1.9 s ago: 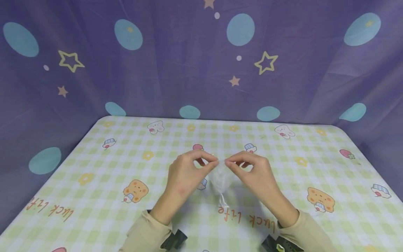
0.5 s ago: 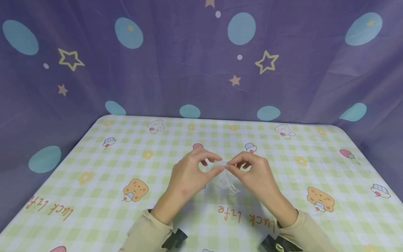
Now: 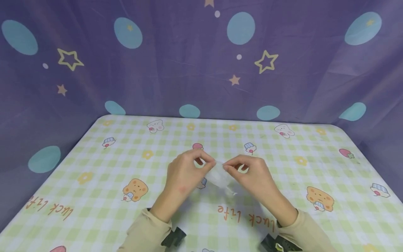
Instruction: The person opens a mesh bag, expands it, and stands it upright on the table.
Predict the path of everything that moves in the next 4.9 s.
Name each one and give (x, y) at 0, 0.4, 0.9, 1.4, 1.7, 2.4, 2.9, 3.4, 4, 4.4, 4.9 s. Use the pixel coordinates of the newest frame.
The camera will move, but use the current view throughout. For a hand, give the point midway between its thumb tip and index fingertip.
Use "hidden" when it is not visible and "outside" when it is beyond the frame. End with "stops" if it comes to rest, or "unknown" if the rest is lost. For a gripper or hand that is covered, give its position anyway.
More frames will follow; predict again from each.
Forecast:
translucent white mesh bag: (220, 176) (222, 177) (221, 173) (220, 174) (221, 173) (218, 173) (216, 173) (219, 168) (221, 176) (210, 169) (210, 161)
left hand: (209, 164) (215, 167) (211, 164) (212, 164) (213, 166) (211, 165) (210, 162) (206, 157) (214, 160) (205, 152) (197, 146)
right hand: (219, 166) (222, 167) (222, 164) (221, 165) (223, 163) (222, 163) (219, 164) (228, 157) (223, 160) (222, 159) (217, 164)

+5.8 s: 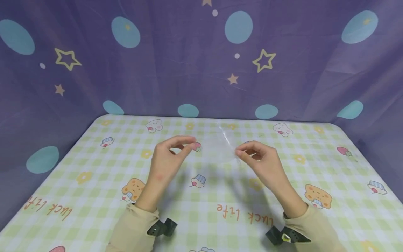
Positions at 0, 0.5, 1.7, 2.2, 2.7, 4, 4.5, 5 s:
translucent white mesh bag: (219, 145) (221, 174) (222, 180) (224, 178) (219, 181) (222, 175) stops
left hand: (192, 142) (204, 155) (215, 164) (214, 167) (209, 169) (211, 165) (208, 166) (219, 155)
right hand: (232, 151) (227, 163) (223, 168) (224, 164) (222, 170) (223, 165) (225, 166) (226, 154)

